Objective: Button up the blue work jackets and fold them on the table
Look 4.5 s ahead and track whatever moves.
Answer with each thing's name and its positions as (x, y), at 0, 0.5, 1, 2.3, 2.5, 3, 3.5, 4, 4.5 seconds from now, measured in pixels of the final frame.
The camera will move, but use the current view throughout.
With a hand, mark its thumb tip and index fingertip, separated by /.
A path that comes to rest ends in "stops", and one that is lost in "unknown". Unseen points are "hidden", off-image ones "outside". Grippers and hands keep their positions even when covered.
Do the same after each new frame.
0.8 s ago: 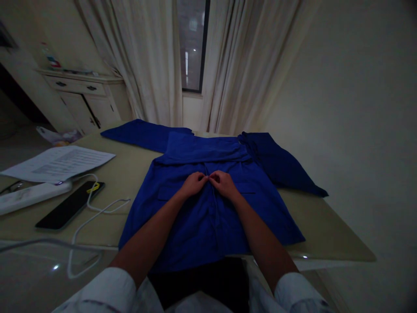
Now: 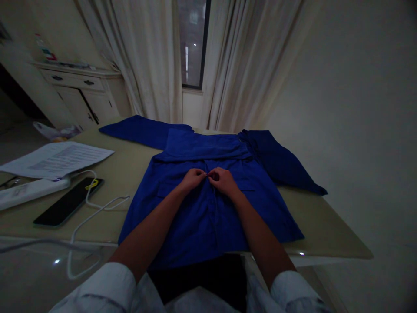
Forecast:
left hand: (208, 174)/(206, 178) (207, 172)/(206, 176) (208, 170)/(206, 176) (205, 171)/(202, 177) (206, 172)/(203, 177) (201, 172)/(201, 174) (203, 174)/(203, 178) (204, 173)/(202, 169) (202, 172)/(203, 170)
right hand: (209, 178)/(208, 176) (209, 176)/(208, 179) (207, 174)/(208, 176) (205, 178)/(206, 175) (205, 178)/(206, 174) (204, 178)/(203, 178) (205, 179)/(207, 177) (205, 179)/(206, 177) (208, 172)/(208, 168)

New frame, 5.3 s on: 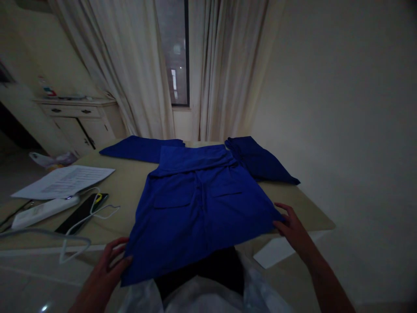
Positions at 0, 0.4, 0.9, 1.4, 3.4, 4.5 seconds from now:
blue work garment: (201, 198) (206, 208) (194, 185) (193, 187) (261, 158) (261, 158)
blue work garment: (141, 149) (141, 149) (141, 149) (141, 149) (192, 180) (199, 210)
left hand: (134, 252)/(128, 238) (108, 214)/(117, 198) (145, 177)/(137, 175) (160, 177)/(159, 178) (198, 171)/(197, 163) (181, 184)/(177, 174)
right hand: (272, 219)/(273, 205) (304, 173)/(299, 166) (240, 165)/(245, 162) (241, 181)/(241, 180) unknown

